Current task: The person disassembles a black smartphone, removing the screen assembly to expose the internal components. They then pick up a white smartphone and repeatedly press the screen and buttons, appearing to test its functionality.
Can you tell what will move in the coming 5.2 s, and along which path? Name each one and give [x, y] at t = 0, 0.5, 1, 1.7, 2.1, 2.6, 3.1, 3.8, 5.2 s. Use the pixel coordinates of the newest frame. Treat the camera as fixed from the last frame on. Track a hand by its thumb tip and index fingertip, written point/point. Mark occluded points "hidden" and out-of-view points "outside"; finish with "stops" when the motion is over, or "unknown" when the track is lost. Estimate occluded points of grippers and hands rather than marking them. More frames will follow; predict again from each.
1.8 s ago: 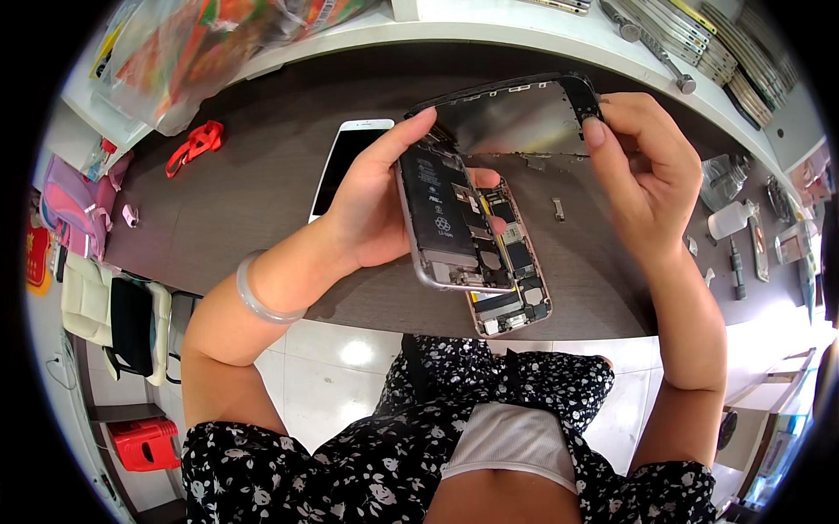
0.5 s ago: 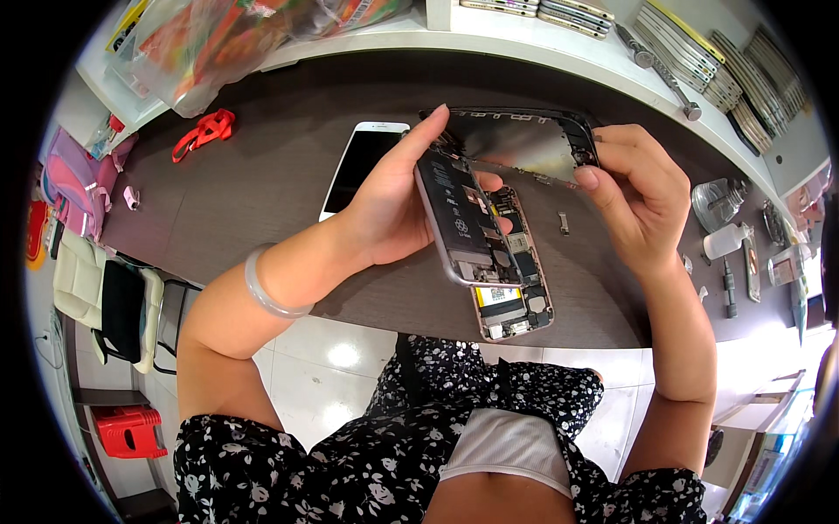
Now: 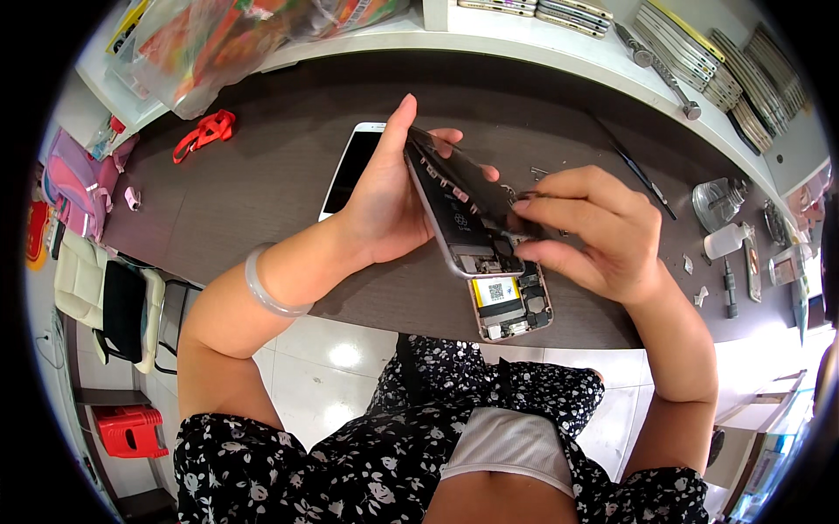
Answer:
black smartphone: [464, 207] [460, 202] [449, 170] [463, 180] [469, 177] [471, 177] [482, 177] [475, 168] [506, 137]
razor blade: hidden hidden [568, 175] [584, 236] stops
left hand: [400, 98]/[471, 135] [414, 100]/[469, 126] [421, 107]/[437, 108] [400, 85]/[451, 109] [457, 161]/[448, 100] [469, 178]/[456, 93] [455, 171]/[456, 93] [461, 183]/[446, 77] [480, 158]/[462, 71]
right hand: [519, 253]/[527, 208] [507, 288]/[507, 229] [580, 174]/[569, 160] [572, 217]/[584, 206] [514, 248]/[513, 189] [518, 238]/[512, 179] [506, 260]/[501, 178] [509, 249]/[502, 171] [549, 205]/[526, 147]

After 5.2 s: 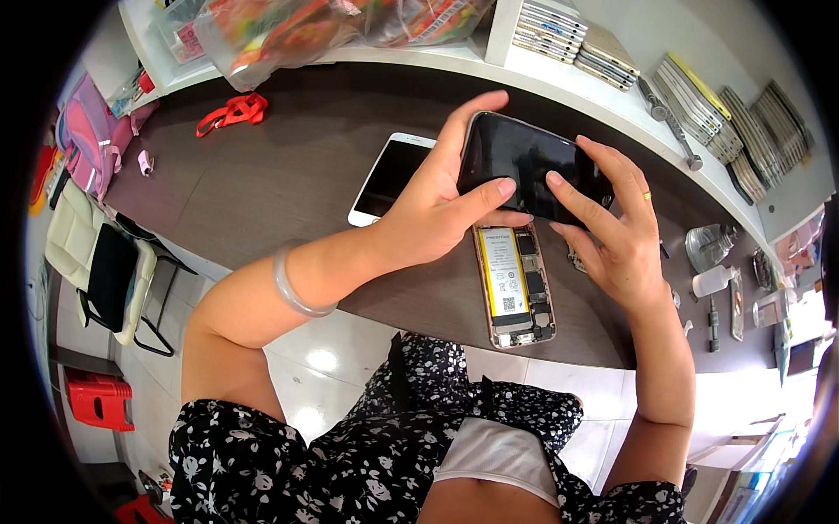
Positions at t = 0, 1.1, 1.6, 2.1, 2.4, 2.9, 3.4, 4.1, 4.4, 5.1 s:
black smartphone: [535, 168] [537, 162] [541, 168] [535, 174] [537, 177] [538, 156] [542, 156] [538, 160] [538, 158] [525, 145]
left hand: [514, 183]/[506, 103] [503, 173]/[491, 101] [500, 175]/[489, 118] [504, 183]/[489, 131] [500, 180]/[490, 141] [481, 137]/[486, 131] [480, 136]/[492, 132] [492, 160]/[491, 134] [491, 158]/[491, 133] [483, 150]/[474, 115]
right hand: [561, 232]/[551, 179] [563, 228]/[602, 122] [577, 218]/[599, 128] [600, 182]/[591, 134] [608, 175]/[589, 135] [591, 199]/[623, 172] [594, 201]/[621, 178] [589, 203]/[616, 193] [588, 199]/[606, 191] [629, 160]/[637, 179]

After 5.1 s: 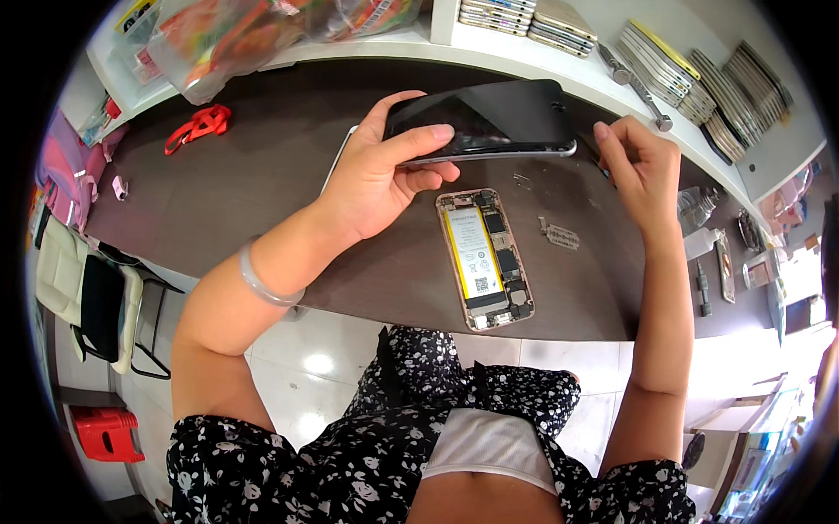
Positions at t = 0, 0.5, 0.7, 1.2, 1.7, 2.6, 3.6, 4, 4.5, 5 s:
black smartphone: [482, 122] [474, 135] [471, 132] [474, 136] [475, 138] [474, 138] [459, 130] [459, 126] [462, 127] [465, 133]
blue tweezers: [603, 169] [603, 169] [603, 169] [607, 164] [608, 161] [612, 151] [555, 142] [551, 147] [552, 150] [554, 154]
left hand: [437, 132]/[429, 98] [432, 137]/[425, 116] [428, 127]/[430, 115] [429, 128]/[432, 120] [431, 130]/[432, 120] [426, 131]/[429, 119] [426, 127]/[418, 119] [436, 127]/[413, 106] stops
right hand: [595, 127]/[606, 147] [622, 169]/[619, 161] [614, 175]/[613, 166] [617, 177]/[614, 161] [623, 169]/[623, 160] [622, 149]/[613, 140] [573, 159]/[570, 138] [571, 166]/[567, 148] [568, 168]/[562, 150] [570, 172]/[567, 158]

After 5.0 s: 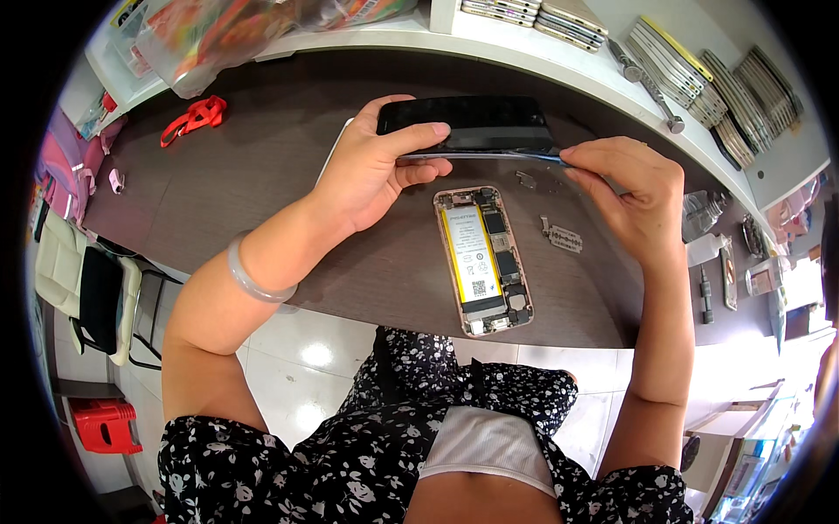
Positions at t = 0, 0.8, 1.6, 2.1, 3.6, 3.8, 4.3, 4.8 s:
black smartphone: [465, 127] [460, 117] [459, 115] [461, 123] [460, 119] [452, 107] [481, 141] [484, 147]
blue tweezers: [564, 160] [594, 151] [568, 160] [567, 170] [577, 166] [668, 144] [587, 179] [590, 179]
left hand: [435, 124]/[418, 100] [433, 121]/[410, 93] [439, 124]/[405, 84] [440, 133]/[409, 86] [436, 129]/[405, 80] [437, 122]/[397, 73] [463, 166]/[421, 81] [470, 190]/[424, 85]
right hand: [575, 172]/[573, 157] [596, 160]/[592, 136] [576, 169]/[567, 149] [572, 180]/[567, 159] [587, 172]/[585, 153] [601, 142]/[607, 120] [526, 193]/[524, 188] [518, 195]/[522, 191]

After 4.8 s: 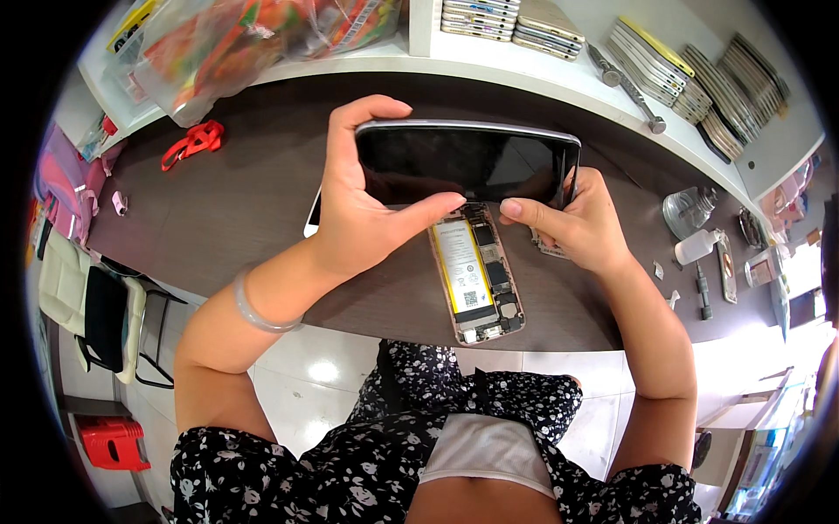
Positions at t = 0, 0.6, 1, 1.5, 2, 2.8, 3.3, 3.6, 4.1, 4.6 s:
black smartphone: [467, 164] [478, 172] [480, 176] [470, 194] [478, 164] [480, 172] [487, 155] [485, 149] [663, 64] [543, 14]
blue tweezers: [573, 186] [576, 194] [602, 174] [582, 178] [584, 175] [580, 186] [585, 178] [597, 168] [701, 151] [570, 49]
left hand: [456, 206]/[406, 108] [454, 211]/[411, 129] [467, 195]/[437, 126] [439, 147]/[438, 143] [440, 155]/[443, 131] [443, 166]/[442, 131] [443, 177]/[440, 123] [455, 190]/[435, 104] [474, 210]/[472, 137] [474, 215]/[469, 167]
right hand: [503, 207]/[508, 202] [504, 214]/[515, 198] [535, 161]/[538, 172] [520, 167]/[524, 189] [543, 153]/[537, 162] [529, 190]/[518, 141] [541, 162]/[529, 134] [540, 160]/[546, 142] [687, 108]/[697, 86] [567, 52]/[564, 28]

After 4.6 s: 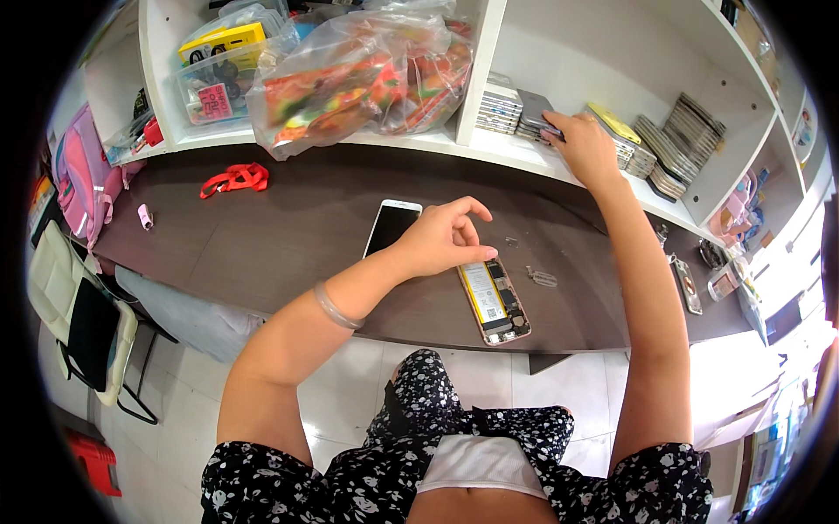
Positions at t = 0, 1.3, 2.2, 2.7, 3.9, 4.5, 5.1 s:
white phone screen: [391, 228] [391, 228] [391, 228] [396, 238] [515, 249] [491, 280] [497, 323]
blue tweezers: [553, 135] [593, 153] [590, 165] stops
left hand: [491, 256]/[485, 224] [471, 246]/[467, 221] [415, 293]/[450, 203] [379, 284]/[413, 208] [482, 185]/[480, 218] [499, 206]/[479, 219] [504, 260]/[487, 235]
right hand: [551, 137]/[550, 118] [605, 154]/[605, 148] [532, 210]/[544, 214] [526, 216]/[534, 217] [520, 250]/[524, 241] [533, 290]/[505, 273] [506, 385]/[512, 321]

